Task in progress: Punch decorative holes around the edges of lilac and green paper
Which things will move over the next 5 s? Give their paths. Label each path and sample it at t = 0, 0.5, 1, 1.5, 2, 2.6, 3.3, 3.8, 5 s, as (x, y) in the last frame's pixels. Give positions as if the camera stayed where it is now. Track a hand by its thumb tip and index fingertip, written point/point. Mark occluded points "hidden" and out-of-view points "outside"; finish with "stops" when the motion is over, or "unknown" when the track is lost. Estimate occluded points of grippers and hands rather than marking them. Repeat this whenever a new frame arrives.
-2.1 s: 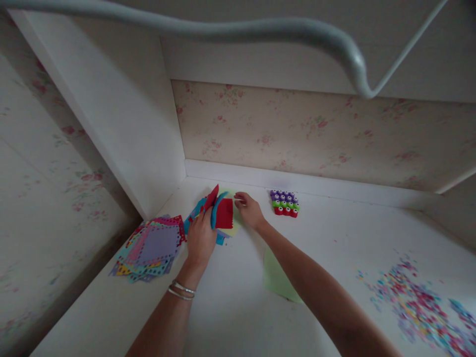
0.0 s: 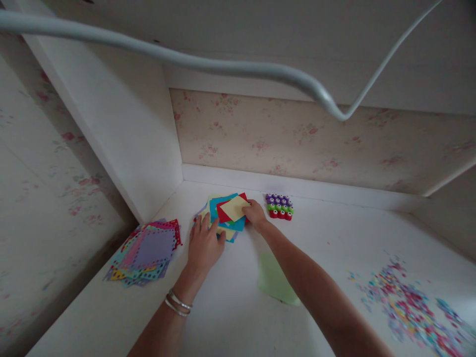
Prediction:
light green paper square: (274, 279) (274, 279) (283, 278) (292, 295) (292, 311) (291, 299) (297, 322) stops
red craft punch: (288, 215) (287, 215) (298, 228) (321, 284) (316, 288) (318, 287) (318, 290) (317, 287) (314, 289)
left hand: (220, 232)/(218, 219) (228, 229)/(223, 220) (284, 293)/(282, 268) (296, 320)/(288, 274) (297, 334)/(290, 278) (292, 309)/(290, 269) (293, 290)/(292, 293) stops
right hand: (246, 209)/(244, 202) (282, 210)/(276, 208) (299, 227)/(292, 227) (326, 281)/(317, 275) (319, 286)/(313, 281) (322, 288)/(312, 279) (323, 292)/(312, 281) (322, 290)/(312, 279) (319, 291)/(310, 280)

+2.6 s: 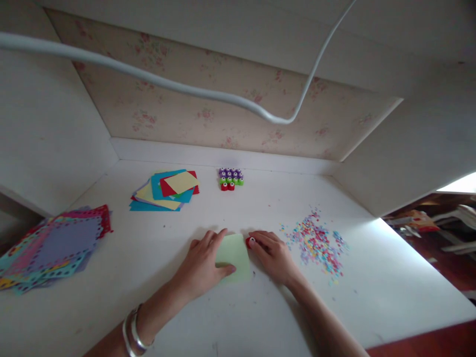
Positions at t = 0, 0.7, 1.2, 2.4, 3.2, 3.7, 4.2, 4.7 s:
light green paper square: (233, 257) (234, 273) (233, 273) (234, 273) (242, 274) (247, 250) (239, 247) (238, 246)
red craft punch: (250, 242) (250, 244) (249, 242) (246, 244) (241, 247) (228, 254) stops
left hand: (228, 265)/(229, 233) (229, 249)/(229, 252) (228, 249)/(229, 253) (228, 247)/(228, 251) (230, 244)/(246, 236) (226, 264)/(233, 250) (223, 260)/(230, 250) (224, 260)/(231, 250)
right hand: (253, 241)/(247, 236) (253, 245)/(246, 238) (252, 243)/(247, 236) (250, 245)/(244, 238) (250, 285)/(243, 269) (263, 258)/(238, 251) (246, 256)/(239, 246) (245, 255)/(238, 246)

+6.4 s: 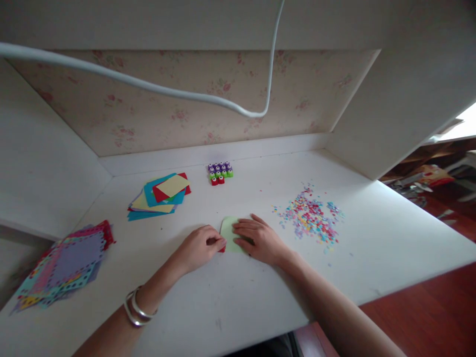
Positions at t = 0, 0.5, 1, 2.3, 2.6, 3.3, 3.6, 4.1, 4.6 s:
red craft punch: (222, 247) (221, 248) (219, 245) (207, 236) (213, 238) (240, 221) (270, 197) stops
left hand: (224, 240)/(222, 248) (226, 243)/(220, 248) (221, 238)/(219, 245) (207, 241)/(209, 230) (213, 243)/(215, 232) (219, 246)/(222, 237) (222, 257)/(219, 242) (213, 246)/(219, 244) (221, 252)/(225, 244)
right hand: (238, 242)/(231, 235) (238, 242)/(231, 235) (238, 241)/(231, 235) (236, 254)/(229, 237) (233, 247)/(227, 227) (244, 223)/(242, 216) (271, 196)/(272, 191) (231, 268)/(222, 235) (231, 252)/(224, 230)

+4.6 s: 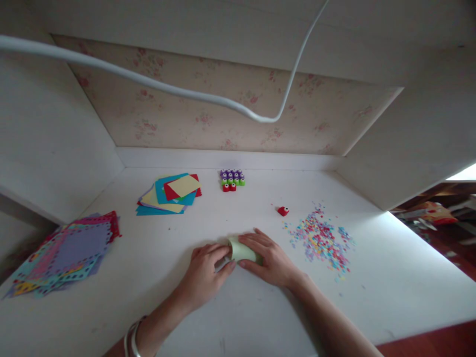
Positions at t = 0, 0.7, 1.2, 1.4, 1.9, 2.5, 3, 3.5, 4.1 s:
left hand: (232, 263)/(236, 255) (233, 269)/(230, 268) (228, 265)/(230, 271) (226, 266)/(228, 272) (228, 260)/(230, 264) (235, 262)/(237, 264) (232, 260)/(234, 266) (231, 260)/(235, 262) (224, 227)/(228, 226)
right hand: (243, 265)/(237, 240) (243, 268)/(236, 241) (234, 278)/(221, 255) (234, 279)/(222, 254) (237, 271)/(229, 252) (267, 241)/(259, 239) (312, 229)/(309, 225) (290, 212)/(282, 208) (267, 224)/(263, 218)

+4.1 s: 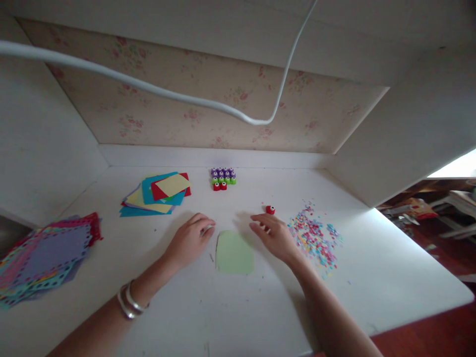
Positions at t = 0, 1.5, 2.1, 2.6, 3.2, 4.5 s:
red craft punch: (216, 186) (209, 247) (209, 247) (214, 254) (214, 259) (214, 259)
left hand: (212, 228)/(216, 227) (207, 252)/(214, 244) (207, 253)/(213, 244) (212, 261)/(218, 250) (211, 267)/(216, 256) (211, 266)/(215, 256)
right hand: (255, 224)/(252, 218) (238, 233)/(237, 234) (239, 234)/(237, 235) (237, 239)/(232, 231) (233, 251)/(227, 243) (232, 253)/(228, 244)

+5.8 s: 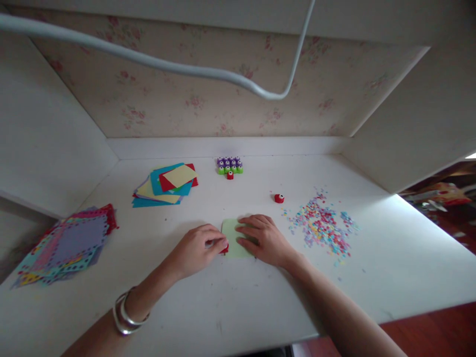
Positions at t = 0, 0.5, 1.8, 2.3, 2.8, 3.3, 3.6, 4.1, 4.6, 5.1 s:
red craft punch: (224, 248) (224, 249) (211, 237) (224, 243) (303, 213) (288, 198) stops
left hand: (226, 241)/(229, 244) (228, 245)/(223, 248) (209, 243)/(213, 233) (218, 249)/(220, 234) (220, 253)/(223, 249) (217, 250)/(221, 248) (213, 247)/(222, 244) (216, 249)/(225, 245) (216, 249)/(219, 257) (214, 245)/(218, 251)
right hand: (241, 241)/(236, 231) (241, 241)/(236, 232) (242, 239)/(236, 229) (231, 245)/(224, 238) (306, 214)/(307, 208) (289, 195)/(289, 193) (248, 231)/(245, 216) (240, 230)/(238, 224) (241, 232)/(243, 219) (242, 242)/(248, 206)

